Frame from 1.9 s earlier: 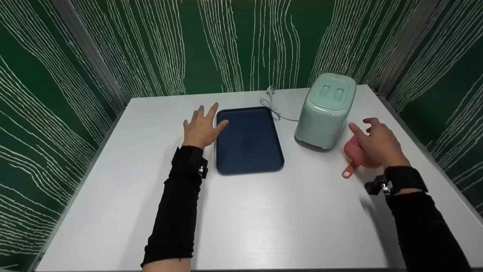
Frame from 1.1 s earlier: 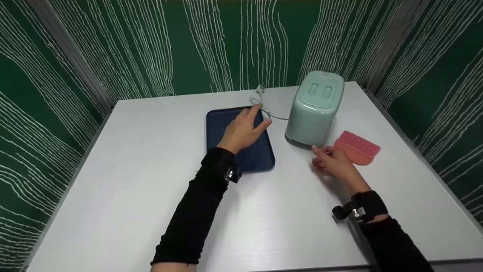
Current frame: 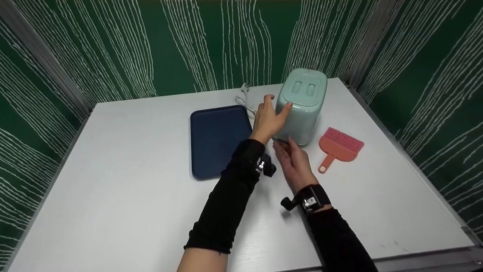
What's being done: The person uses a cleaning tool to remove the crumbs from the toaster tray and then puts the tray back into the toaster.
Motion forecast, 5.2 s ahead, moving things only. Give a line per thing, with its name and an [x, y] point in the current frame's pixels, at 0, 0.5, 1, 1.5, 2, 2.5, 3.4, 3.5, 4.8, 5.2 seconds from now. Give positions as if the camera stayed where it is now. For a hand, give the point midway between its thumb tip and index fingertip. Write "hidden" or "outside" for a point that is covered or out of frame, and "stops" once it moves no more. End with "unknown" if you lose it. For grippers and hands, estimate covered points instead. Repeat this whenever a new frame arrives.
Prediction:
right hand: [297, 137] [296, 138] [294, 139] [294, 139] [296, 139] [297, 142] [297, 143] [297, 143] stops

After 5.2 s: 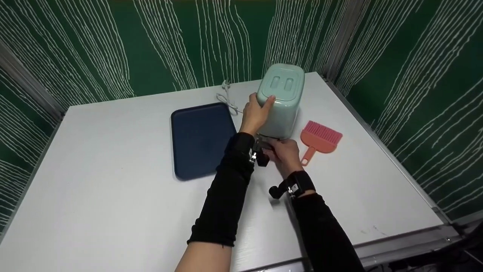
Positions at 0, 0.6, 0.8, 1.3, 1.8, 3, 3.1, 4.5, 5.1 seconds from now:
right hand: [276, 140] [276, 144] [276, 144] [278, 145] [278, 146] [278, 151] [278, 152] [274, 156] [275, 159]

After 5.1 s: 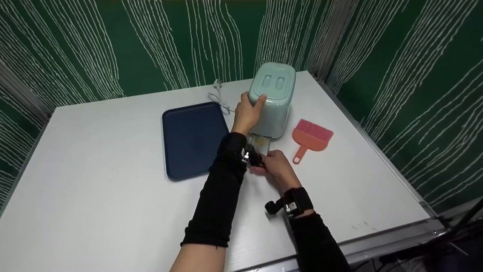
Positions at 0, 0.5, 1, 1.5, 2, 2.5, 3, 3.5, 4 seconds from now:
metal crumb tray with gray handle: [260, 145] [260, 146] [260, 147] [260, 150] [260, 151] [261, 153] [260, 156] stops
left hand: [266, 92] [266, 92] [267, 91] [265, 92] [266, 92] [265, 93] [266, 92] [258, 98] [253, 109]
right hand: [268, 158] [267, 160] [268, 163] [266, 164] [266, 166] [266, 170] stops

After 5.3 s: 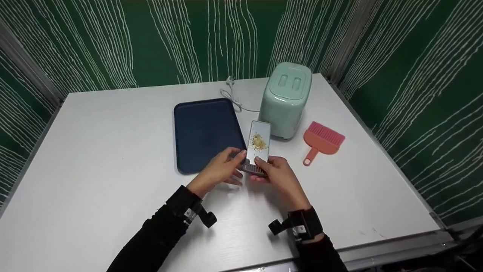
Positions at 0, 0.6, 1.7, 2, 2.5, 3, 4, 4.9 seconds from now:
metal crumb tray with gray handle: [258, 145] [245, 144] [230, 145] [228, 145] [225, 146] [220, 146] stops
left hand: [255, 151] [252, 156] [241, 157] [238, 155] [233, 155] [227, 155] [223, 155] [222, 154]
right hand: [265, 161] [253, 162] [239, 165] [237, 161] [244, 159] [270, 152] [322, 156] [337, 155]

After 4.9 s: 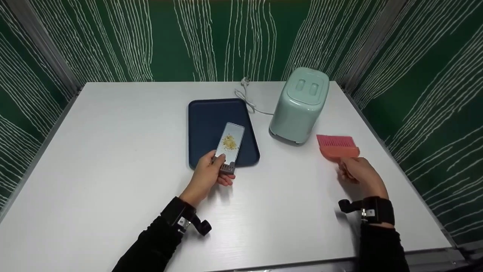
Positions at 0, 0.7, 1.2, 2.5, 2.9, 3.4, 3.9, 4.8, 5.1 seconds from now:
metal crumb tray with gray handle: [229, 145] [228, 145] [227, 144] [210, 139] [206, 138] [199, 148] [198, 150] [200, 139] [202, 138]
pink and orange hand brush: [338, 148] [351, 141] [359, 135] [297, 114] [252, 116] [221, 127] [217, 131] [226, 126] [228, 125]
left hand: [235, 153] [233, 153] [233, 152] [209, 139] stops
right hand: [349, 164] [361, 156] [366, 144] [308, 127] [267, 128] [238, 138] [235, 141] [243, 135] [246, 134]

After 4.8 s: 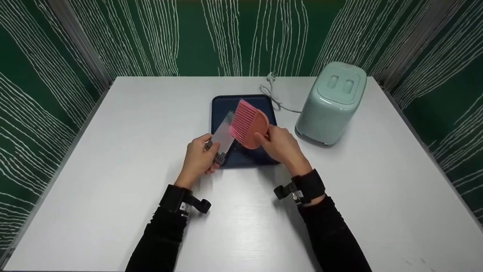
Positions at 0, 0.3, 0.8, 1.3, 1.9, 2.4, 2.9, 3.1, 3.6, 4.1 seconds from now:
pink and orange hand brush: [250, 125] [252, 124] [258, 119] [255, 110] [242, 121] [247, 121] [255, 116] [259, 114] [263, 107] [242, 120]
right hand: [267, 135] [270, 133] [276, 127] [273, 122] [261, 132] [265, 131] [273, 125] [278, 122] [281, 118] [262, 131]

